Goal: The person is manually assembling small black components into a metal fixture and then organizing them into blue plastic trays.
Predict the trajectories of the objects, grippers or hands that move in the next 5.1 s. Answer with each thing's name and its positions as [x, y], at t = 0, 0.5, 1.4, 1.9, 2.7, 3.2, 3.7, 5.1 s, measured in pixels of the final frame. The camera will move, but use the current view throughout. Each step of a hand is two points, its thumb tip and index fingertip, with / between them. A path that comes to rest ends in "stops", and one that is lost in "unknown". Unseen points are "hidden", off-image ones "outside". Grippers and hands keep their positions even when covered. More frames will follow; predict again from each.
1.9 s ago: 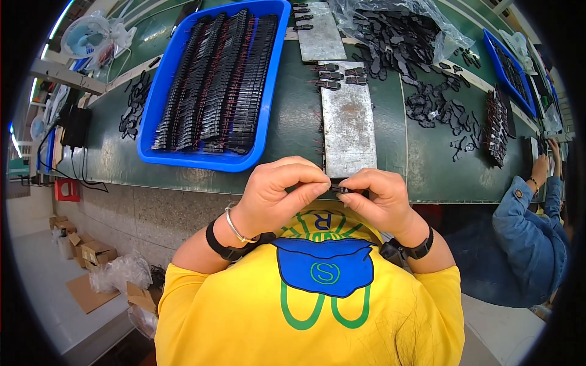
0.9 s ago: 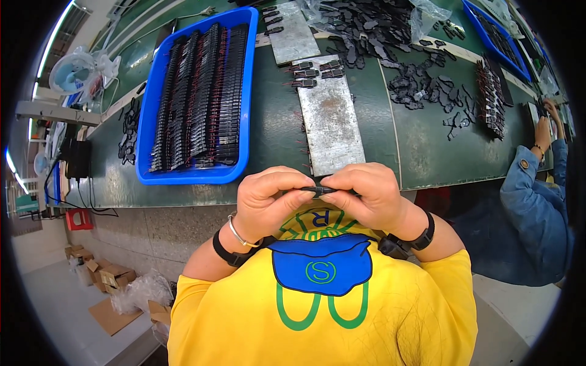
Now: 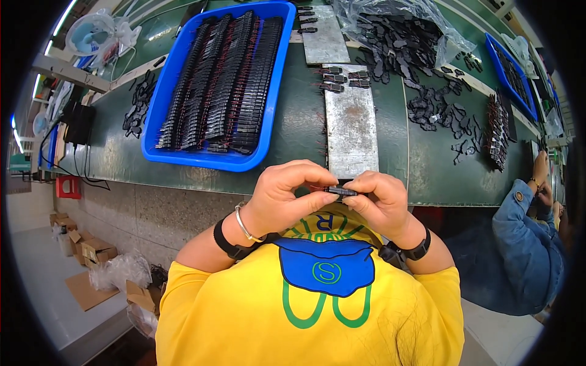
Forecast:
black component with red wires: [341, 191] [342, 186] [340, 197] [339, 188] [344, 192] [339, 189] [326, 194] [333, 193]
left hand: [328, 200]/[333, 184] [324, 188]/[327, 184] [334, 190]/[335, 182] [339, 197]/[340, 186] [337, 195]/[341, 186] [335, 194]/[338, 185] [326, 204]/[329, 189] [321, 202]/[319, 198]

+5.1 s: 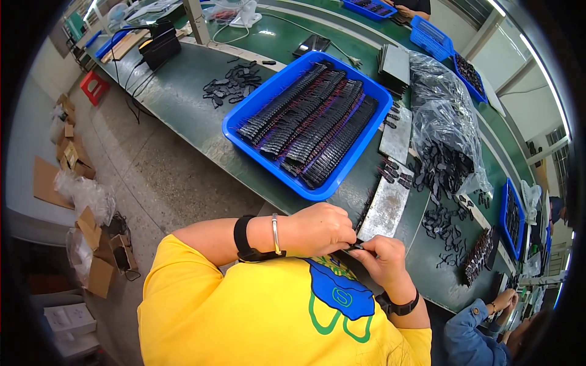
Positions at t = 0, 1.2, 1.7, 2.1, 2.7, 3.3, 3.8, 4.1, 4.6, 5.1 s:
black component with red wires: [387, 177] [387, 177] [387, 177] [387, 177] [388, 176] [378, 207] [371, 233] stops
left hand: [345, 248]/[347, 244] [280, 161]/[283, 159] [307, 234]/[310, 231] [323, 251]/[322, 246] [329, 249]/[330, 245] [352, 232]/[356, 228] [357, 227]/[364, 219] [356, 226]/[362, 218] [357, 238]/[368, 233] [357, 232]/[363, 225]
right hand: [356, 250]/[364, 247] [409, 249]/[411, 251] [407, 243]/[412, 246] [400, 190]/[404, 181] [386, 194]/[391, 188] [376, 214]/[384, 206] [363, 242]/[376, 230] [365, 244]/[376, 233] [367, 244]/[377, 232] [371, 247]/[378, 238]

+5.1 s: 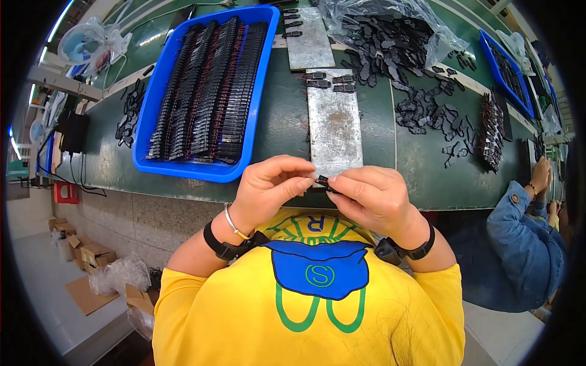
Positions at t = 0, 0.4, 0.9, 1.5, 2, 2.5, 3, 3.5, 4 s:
black component with red wires: [323, 181] [328, 178] [326, 185] [320, 179] [345, 179] [347, 175] [343, 180] [340, 174] [335, 185]
left hand: [309, 185]/[312, 173] [320, 180]/[324, 168] [311, 177]/[318, 180] [310, 172]/[312, 180] [325, 167]/[327, 174] [332, 178]/[334, 170] [329, 183]/[333, 173] [331, 181]/[334, 168] [325, 176]/[327, 179]
right hand: [337, 193]/[335, 182] [340, 187]/[338, 179] [340, 193]/[338, 180] [336, 187]/[334, 175] [345, 190]/[355, 175] [346, 184]/[350, 165] [348, 190]/[352, 179] [349, 186]/[352, 179] [351, 194]/[350, 186]

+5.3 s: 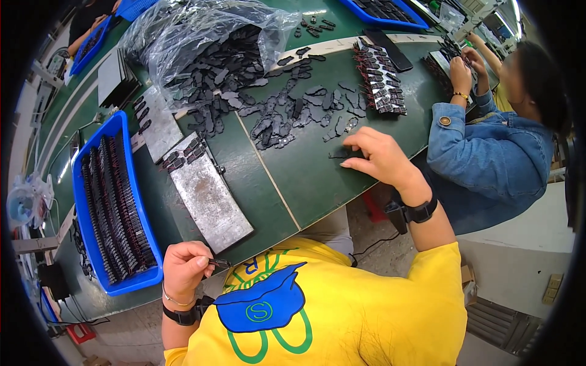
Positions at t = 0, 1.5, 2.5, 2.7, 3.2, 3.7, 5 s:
black component with red wires: [221, 264] [224, 237] [222, 245] [223, 244] [220, 246] [216, 255] [220, 258]
flat black plastic cover: [346, 154] [206, 257] [205, 258] [205, 257] [202, 257] [198, 266] [204, 268]
left hand: [204, 258]/[207, 260] [210, 241]/[216, 239] [209, 243]/[216, 242] [216, 249]/[218, 246] [222, 255]/[216, 249] [217, 261]/[208, 257] [217, 266]/[206, 261]
right hand: [349, 162]/[349, 148] [238, 244]/[228, 237] [237, 245]/[225, 241] [236, 244]/[225, 240] [233, 247]/[222, 245] [227, 260]/[217, 250] [231, 261]/[224, 250]

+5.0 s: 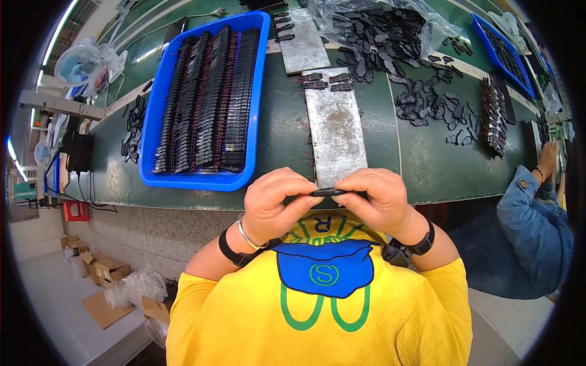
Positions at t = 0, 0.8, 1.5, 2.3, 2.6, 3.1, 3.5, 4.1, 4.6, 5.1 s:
black component with red wires: [328, 192] [326, 204] hidden hidden hidden hidden hidden hidden hidden hidden
black component with red wires: [340, 79] [340, 79] [340, 79] [340, 79] [340, 79] [337, 77] [345, 85] [336, 185] stops
flat black plastic cover: [328, 192] [328, 204] hidden hidden hidden hidden hidden hidden hidden hidden
left hand: [317, 200]/[312, 189] [316, 213]/[317, 204] [203, 171]/[202, 164] [273, 225]/[277, 221] [313, 226]/[316, 223] [314, 222]/[316, 218] [306, 208]/[309, 200] [320, 179]/[325, 173] [324, 191]/[328, 182] [325, 186]/[332, 177]
right hand: [336, 201]/[340, 186] [329, 209]/[335, 202] [362, 191]/[370, 190] [378, 125]/[381, 113] [346, 76]/[349, 67] [341, 77]/[347, 72] [350, 91]/[356, 88] [339, 193]/[337, 176] [344, 193]/[339, 180] [349, 193]/[345, 183]

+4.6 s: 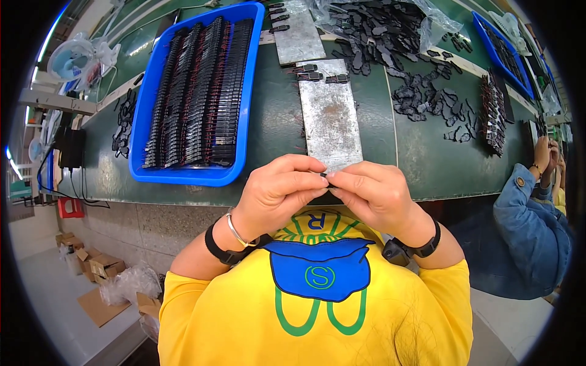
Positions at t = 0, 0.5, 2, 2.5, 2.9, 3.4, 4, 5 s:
black component with red wires: [327, 178] [330, 178] [306, 201] [305, 204] [319, 183] [322, 173] [325, 178] [323, 193]
flat black plastic cover: hidden hidden [440, 139] [421, 143] [416, 155] [334, 180] [332, 180] [326, 193]
left hand: [318, 188]/[321, 179] [319, 182]/[326, 172] [287, 185]/[292, 187] [283, 187]/[288, 189] [300, 169]/[304, 173] [310, 162]/[315, 167] [313, 166]/[321, 171] [310, 198]/[308, 188]
right hand: [339, 190]/[334, 176] [344, 190]/[340, 180] [442, 145]/[442, 131] [423, 151]/[424, 140] [411, 162]/[416, 150] [343, 186]/[341, 171] [344, 189]/[341, 173] [328, 205]/[329, 184]

